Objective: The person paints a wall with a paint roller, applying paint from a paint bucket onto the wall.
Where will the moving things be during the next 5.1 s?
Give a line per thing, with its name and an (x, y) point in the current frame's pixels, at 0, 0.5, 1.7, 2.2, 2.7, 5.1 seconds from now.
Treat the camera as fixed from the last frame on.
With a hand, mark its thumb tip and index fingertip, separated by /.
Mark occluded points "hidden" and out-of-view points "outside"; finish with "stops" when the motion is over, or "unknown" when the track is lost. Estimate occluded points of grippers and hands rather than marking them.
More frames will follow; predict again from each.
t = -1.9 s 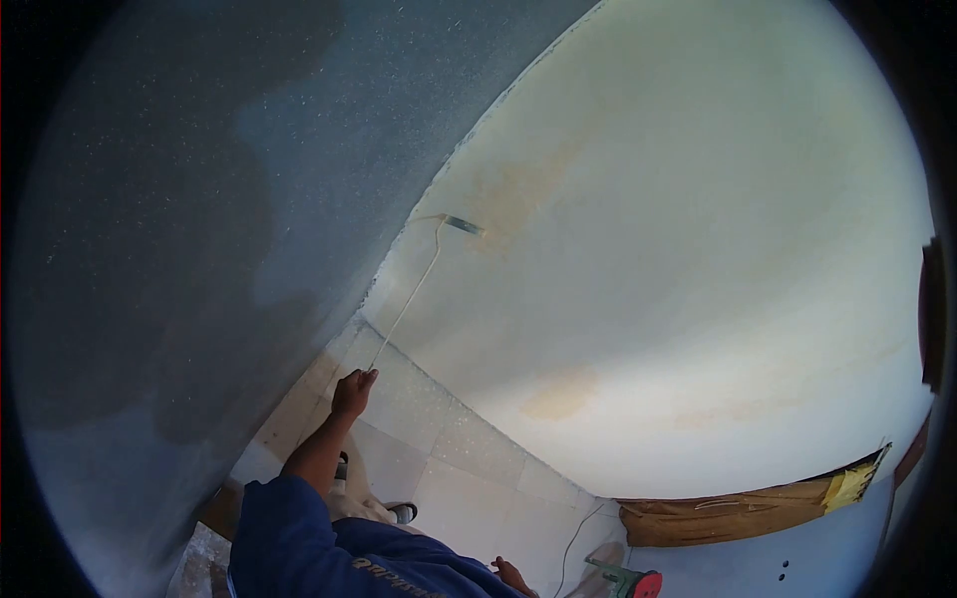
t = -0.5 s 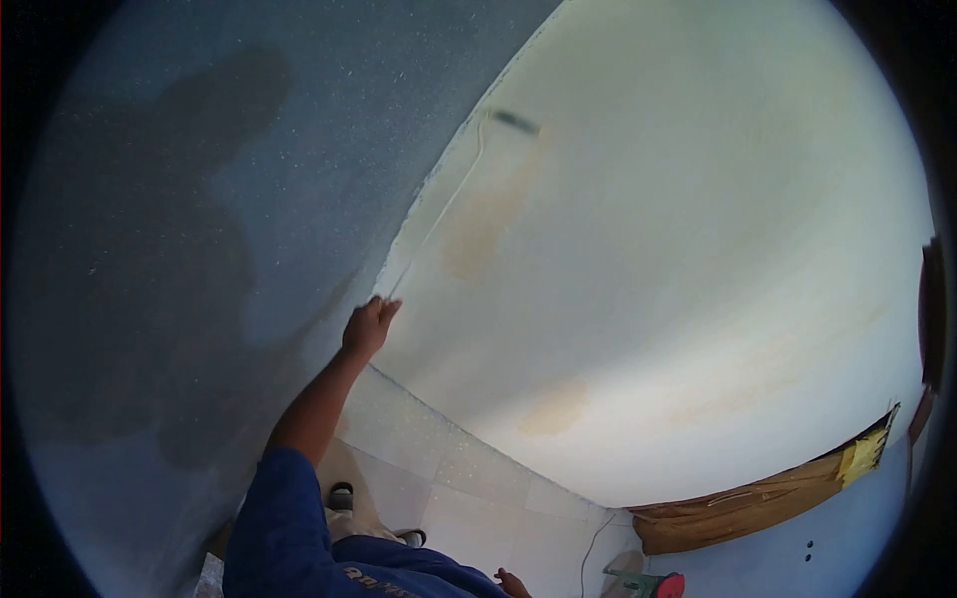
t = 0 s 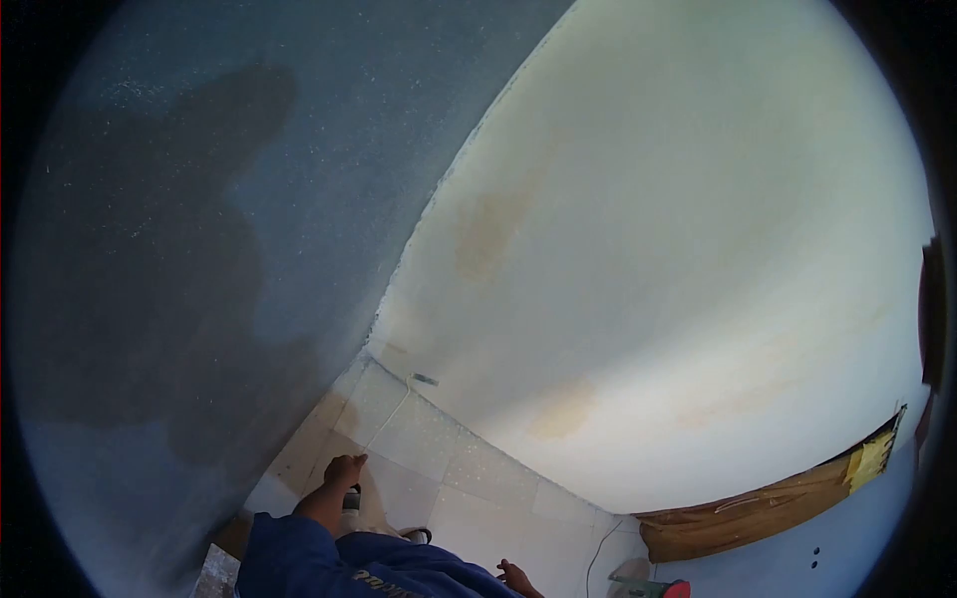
paint roller with orange handle: (387, 422) (422, 350) outside outside outside outside
left hand: (363, 454)/(350, 465) (387, 401)/(370, 411) outside outside outside outside
right hand: (496, 562)/(492, 565) (488, 592)/(487, 592) outside outside outside unknown

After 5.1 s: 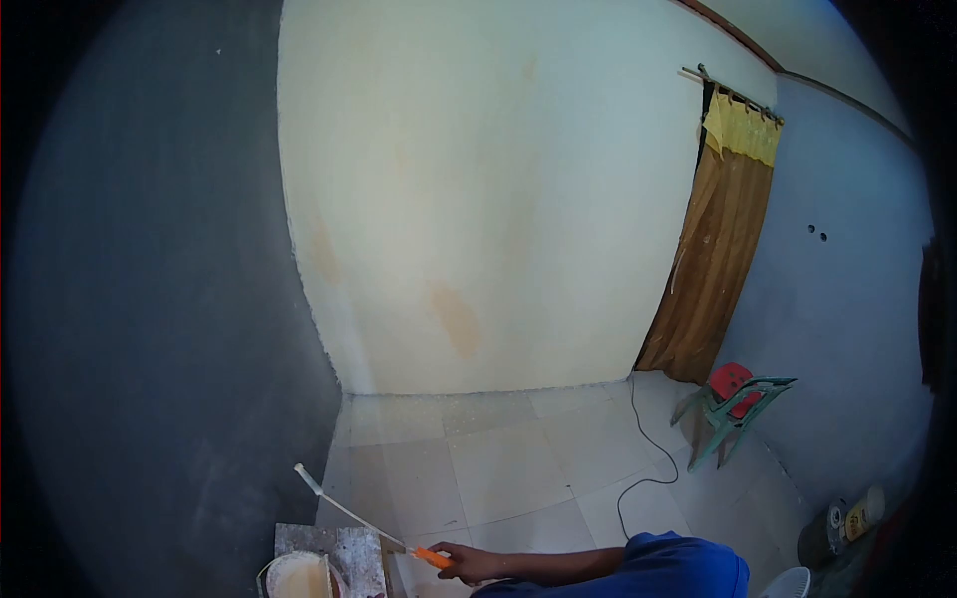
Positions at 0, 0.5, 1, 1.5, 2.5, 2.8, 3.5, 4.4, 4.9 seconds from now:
paint roller with orange handle: (366, 525) (324, 536) (312, 581) (312, 595) (305, 589) (317, 586) (329, 591) outside (323, 597)
left hand: outside/(388, 596) outside outside outside outside outside outside outside outside
right hand: (436, 576)/(424, 555) (419, 549)/(397, 534) (359, 562)/(342, 551) (344, 572)/(331, 570) (337, 564)/(327, 558) (342, 552)/(344, 555) (371, 557)/(370, 562) (341, 561)/(330, 566) (346, 561)/(330, 567)

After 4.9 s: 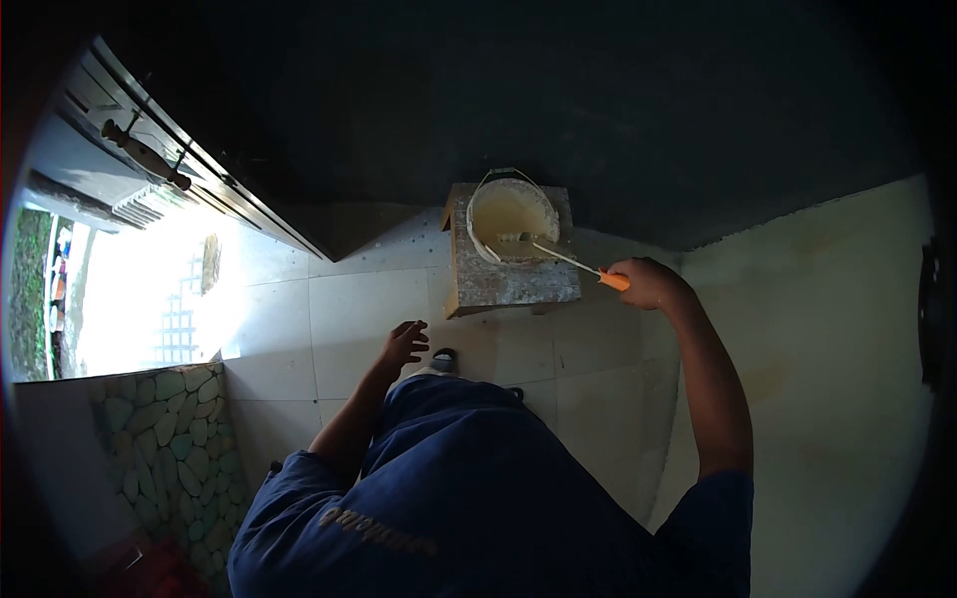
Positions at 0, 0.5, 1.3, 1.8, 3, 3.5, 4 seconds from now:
paint roller with orange handle: (565, 259) (589, 276) (593, 276) (564, 256) (686, 391) (761, 513) (786, 573)
left hand: (416, 325)/(423, 328) (430, 323)/(436, 328) (429, 322)/(434, 327) (410, 327)/(417, 330) (567, 349)/(560, 351) unknown
right hand: (626, 298)/(609, 273) (662, 330)/(640, 302) (672, 334)/(648, 300) (624, 297)/(607, 272) (690, 510)/(677, 489) unknown

